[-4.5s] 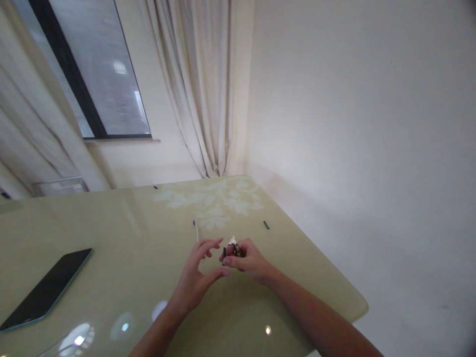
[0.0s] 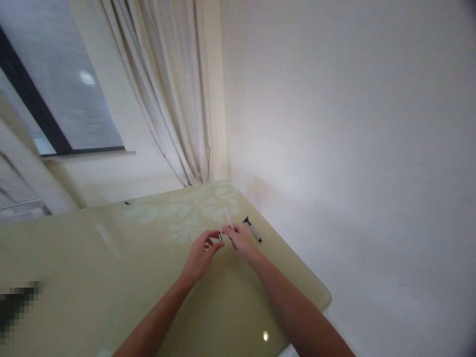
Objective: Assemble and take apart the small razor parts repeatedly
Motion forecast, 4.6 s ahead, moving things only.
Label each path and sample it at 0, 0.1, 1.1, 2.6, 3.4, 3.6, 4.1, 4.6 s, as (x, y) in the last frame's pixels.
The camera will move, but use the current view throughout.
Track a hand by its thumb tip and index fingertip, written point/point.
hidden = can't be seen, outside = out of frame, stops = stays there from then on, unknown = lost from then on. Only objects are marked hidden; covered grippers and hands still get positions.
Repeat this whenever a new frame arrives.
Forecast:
white toothbrush with dark bristles: (231, 222) (218, 238) (195, 255) (201, 264) (197, 269) (200, 265) (191, 271) (195, 267)
black and green razor cartridge: (221, 238) (208, 247) (202, 275) (188, 265) (188, 264) (190, 267) (186, 262) (188, 267)
left hand: (221, 242)/(221, 234) (209, 251)/(209, 242) (206, 278)/(207, 257) (192, 270)/(191, 257) (193, 270)/(194, 257) (195, 272)/(194, 261) (192, 269)/(191, 257) (194, 271)/(192, 262)
right hand: (222, 226)/(224, 237) (209, 241)/(213, 249) (201, 270)/(205, 269) (202, 254)/(211, 277) (199, 262)/(214, 276) (200, 259)/(216, 271) (196, 265)/(214, 278) (197, 264)/(214, 275)

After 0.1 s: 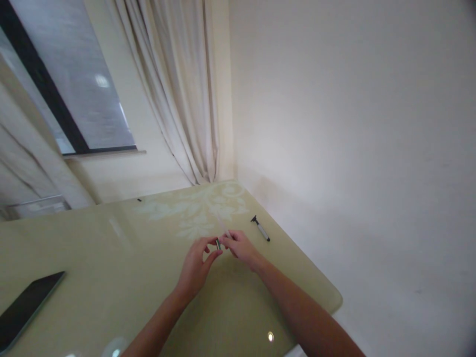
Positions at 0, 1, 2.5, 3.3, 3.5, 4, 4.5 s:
white toothbrush with dark bristles: (228, 235) (211, 248) (216, 259) (212, 263) (215, 260) (208, 265) (211, 262)
black and green razor cartridge: (218, 244) (213, 270) (200, 260) (199, 259) (201, 262) (198, 257) (200, 262)
left hand: (219, 248)/(218, 240) (217, 273)/(217, 254) (204, 265)/(202, 253) (205, 266)/(204, 253) (206, 268)/(205, 257) (203, 264)/(201, 253) (205, 266)/(202, 258)
right hand: (218, 238)/(222, 246) (212, 265)/(215, 265) (213, 251)/(221, 273) (210, 258)/(224, 272) (211, 255)/(226, 267) (207, 260)/(224, 274) (208, 259)/(224, 271)

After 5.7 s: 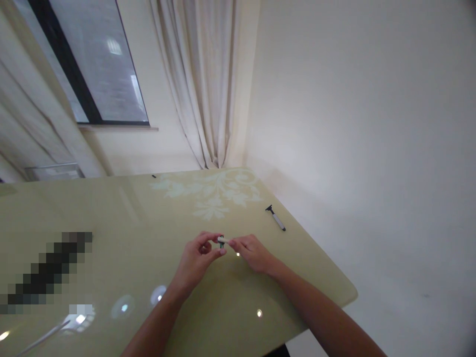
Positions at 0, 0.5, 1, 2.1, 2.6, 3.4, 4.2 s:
white toothbrush with dark bristles: (234, 245) (225, 243) (228, 241) (236, 241) (238, 240) (255, 236) (318, 205)
black and green razor cartridge: (222, 244) (223, 240) (221, 240) (223, 242) (224, 243) (220, 243) (257, 232)
left hand: (226, 248)/(223, 237) (227, 246)/(224, 238) (225, 246)/(223, 235) (226, 247)/(224, 237) (227, 249)/(224, 241) (222, 248)/(220, 237) (260, 237)/(253, 228)
right hand: (229, 240)/(240, 254) (231, 237)/(242, 252) (231, 238)/(243, 251) (231, 238)/(243, 252) (232, 237)/(243, 251) (229, 238)/(243, 252) (280, 205)/(274, 208)

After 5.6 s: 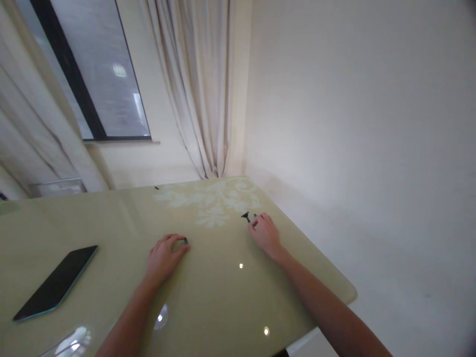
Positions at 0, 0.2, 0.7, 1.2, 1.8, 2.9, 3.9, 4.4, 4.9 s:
silver and black razor handle: (250, 222) (218, 230) (194, 241) (194, 241) (192, 237) (221, 251) (261, 219) (243, 236) (236, 238)
white toothbrush with dark bristles: (257, 218) (257, 218) (257, 218) (247, 226) (210, 233) stops
black and green razor cartridge: (245, 214) (213, 224) (188, 228) (188, 228) (188, 223) (211, 247) (243, 230) (256, 224) (256, 224)
black and green razor cartridge: (185, 241) (183, 239) (175, 242) (175, 242) (175, 242) (175, 242) (186, 240) (192, 239) (223, 238)
left hand: (185, 244)/(184, 239) (184, 241)/(183, 237) (177, 244)/(177, 241) (203, 241)/(193, 252) (195, 242)/(193, 254) (208, 252)/(211, 241) (189, 241)/(189, 237) (191, 243)/(190, 235) (218, 246)/(217, 237)
right hand: (251, 225)/(253, 228) (221, 233)/(223, 235) (208, 228)/(213, 228) (251, 228)/(249, 227) (218, 237)/(220, 236) (220, 247)/(225, 264) (265, 202)/(259, 218) (232, 224)/(233, 235) (219, 245)/(222, 246)

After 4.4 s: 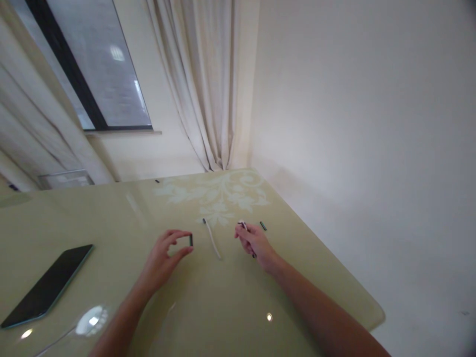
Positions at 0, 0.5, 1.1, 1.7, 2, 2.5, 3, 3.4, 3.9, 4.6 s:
silver and black razor handle: (248, 239) (239, 242) (237, 246) (230, 250) (230, 251) (233, 251) (235, 244) (276, 216) hidden hidden
white toothbrush with dark bristles: (212, 238) (212, 238) (212, 238) (212, 238) (212, 238) (212, 238) (212, 238) (207, 239) (250, 223) (275, 209)
black and green razor cartridge: (263, 226) (263, 226) (263, 226) (263, 226) (263, 226) (263, 226) (263, 226) (263, 226) (257, 227) (250, 227)
black and green razor cartridge: (191, 240) (224, 243) (213, 245) (215, 250) (215, 251) (219, 252) (220, 243) (268, 211) stops
left hand: (190, 245)/(190, 235) (218, 251)/(219, 239) (214, 252)/(217, 239) (218, 257)/(219, 241) (217, 260)/(217, 243) (219, 261)/(219, 244) (217, 252)/(217, 240) (213, 262)/(224, 263) (248, 255)/(262, 254) (250, 230)/(250, 224)
right hand: (235, 226)/(236, 238) (220, 250)/(224, 250) (229, 248)/(221, 245) (224, 250)/(231, 268) (223, 253)/(226, 268) (224, 253)/(232, 270) (226, 245)/(226, 243) (270, 214)/(271, 218) (254, 211)/(253, 226) (273, 199)/(267, 208)

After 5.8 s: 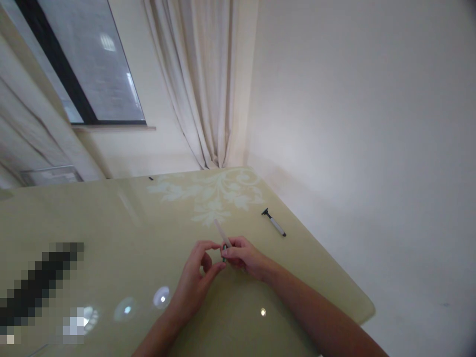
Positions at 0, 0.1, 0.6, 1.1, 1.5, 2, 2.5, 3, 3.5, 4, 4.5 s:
white toothbrush with dark bristles: (224, 237) (223, 237) (225, 238) (227, 241) (223, 243) (221, 246) (220, 250) stops
black and green razor cartridge: (223, 253) (222, 254) (224, 255) (210, 245) (206, 244) (203, 244) stops
left hand: (221, 260)/(219, 249) (221, 263)/(222, 246) (221, 263)/(224, 245) (213, 252)/(208, 236) (210, 250)/(206, 234) (206, 249)/(204, 232) (207, 251)/(204, 235) (206, 252)/(203, 236) stops
right hand: (221, 254)/(223, 255) (220, 259)/(224, 257) (220, 257)/(222, 257) (227, 233)/(221, 259) (223, 239)/(217, 252) (221, 243)/(216, 259) (220, 245)/(215, 263) (221, 247)/(212, 264) (221, 248)/(213, 266) stops

